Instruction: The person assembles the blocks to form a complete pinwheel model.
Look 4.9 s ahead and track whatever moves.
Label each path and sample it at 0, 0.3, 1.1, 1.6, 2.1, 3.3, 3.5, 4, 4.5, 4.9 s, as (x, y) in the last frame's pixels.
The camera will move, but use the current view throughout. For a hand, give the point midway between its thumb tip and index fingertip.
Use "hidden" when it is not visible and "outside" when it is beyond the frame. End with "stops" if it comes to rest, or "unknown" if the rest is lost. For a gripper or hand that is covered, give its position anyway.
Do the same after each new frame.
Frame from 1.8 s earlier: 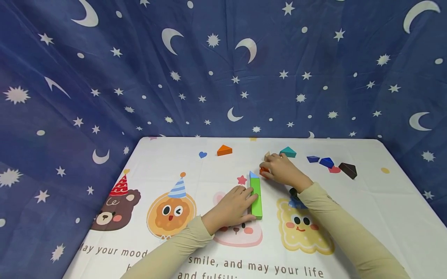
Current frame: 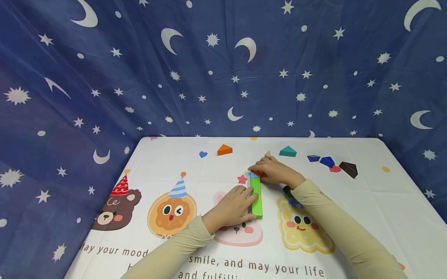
small natural wood triangle block: (268, 154) (268, 154) (268, 157) (258, 164) (254, 167) stops
orange triangle block: (224, 150) (224, 150) (224, 150) (224, 150) (224, 150) (224, 150) (224, 150) (224, 151) (236, 151) (251, 152)
right hand: (253, 175) (253, 176) (270, 157) (258, 164) (254, 167) (250, 158) (241, 150) (224, 151) (236, 150) (252, 150)

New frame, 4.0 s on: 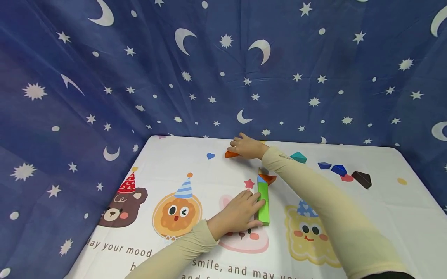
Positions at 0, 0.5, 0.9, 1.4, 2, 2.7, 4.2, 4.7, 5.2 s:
orange triangle block: (232, 153) (244, 154) (260, 156) (269, 163) (266, 167) (267, 164) hidden hidden hidden
right hand: (232, 153) (245, 153) (260, 153) (269, 158) (265, 164) (267, 156) (267, 169) stops

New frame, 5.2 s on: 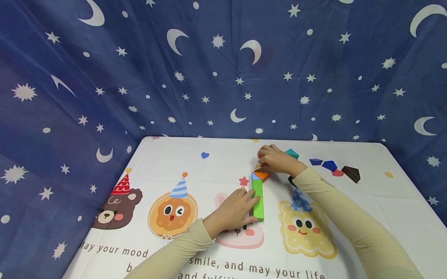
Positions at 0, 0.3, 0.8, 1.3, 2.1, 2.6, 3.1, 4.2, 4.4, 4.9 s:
right hand: (260, 167) (259, 168) (263, 172) (262, 176) (262, 177) (255, 177) (256, 178) (263, 172) (262, 167) (261, 169)

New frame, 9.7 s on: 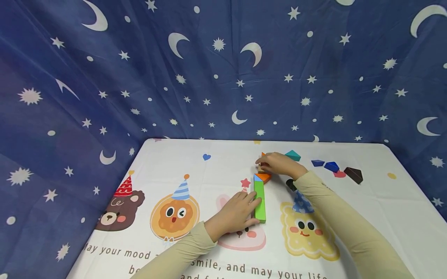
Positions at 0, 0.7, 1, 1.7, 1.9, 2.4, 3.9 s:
orange triangle block: (263, 155) (263, 155) (263, 155) (266, 159) (264, 160) (260, 166) (261, 164)
right hand: (258, 167) (256, 171) (256, 171) (266, 159) (265, 162) (262, 168) (261, 162)

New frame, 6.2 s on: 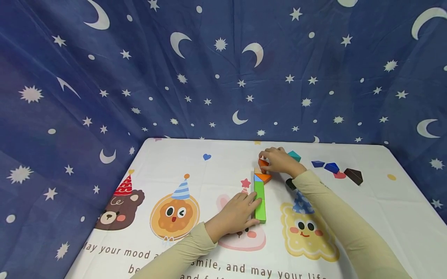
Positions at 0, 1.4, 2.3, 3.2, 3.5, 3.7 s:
right hand: (260, 165) (258, 166) (257, 168) (278, 161) (311, 161) (325, 162)

